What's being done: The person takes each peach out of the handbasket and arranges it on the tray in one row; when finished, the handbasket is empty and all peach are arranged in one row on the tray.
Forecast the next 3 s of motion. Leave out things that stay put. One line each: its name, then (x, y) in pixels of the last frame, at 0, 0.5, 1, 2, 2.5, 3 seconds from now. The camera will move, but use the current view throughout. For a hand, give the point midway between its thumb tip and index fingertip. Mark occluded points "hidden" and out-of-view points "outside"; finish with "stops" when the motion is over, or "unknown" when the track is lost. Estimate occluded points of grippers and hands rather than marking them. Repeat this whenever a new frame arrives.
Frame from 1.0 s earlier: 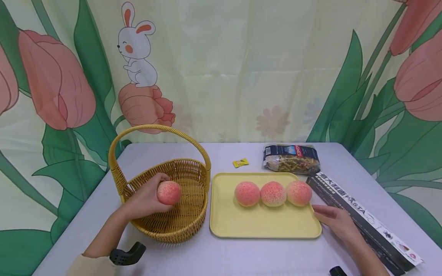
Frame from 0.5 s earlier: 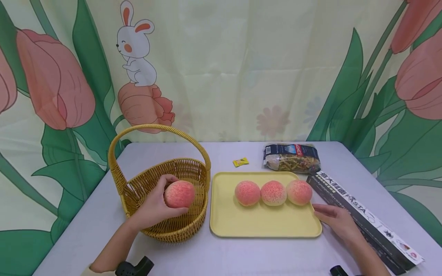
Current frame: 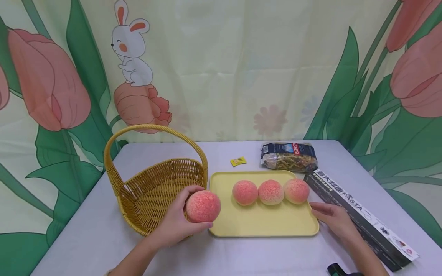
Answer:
pink peach: (203, 207) (228, 215) (230, 216) (225, 208) (223, 202) (222, 198)
left hand: (210, 207) (235, 215) (237, 216) (226, 206) (222, 201) (219, 198)

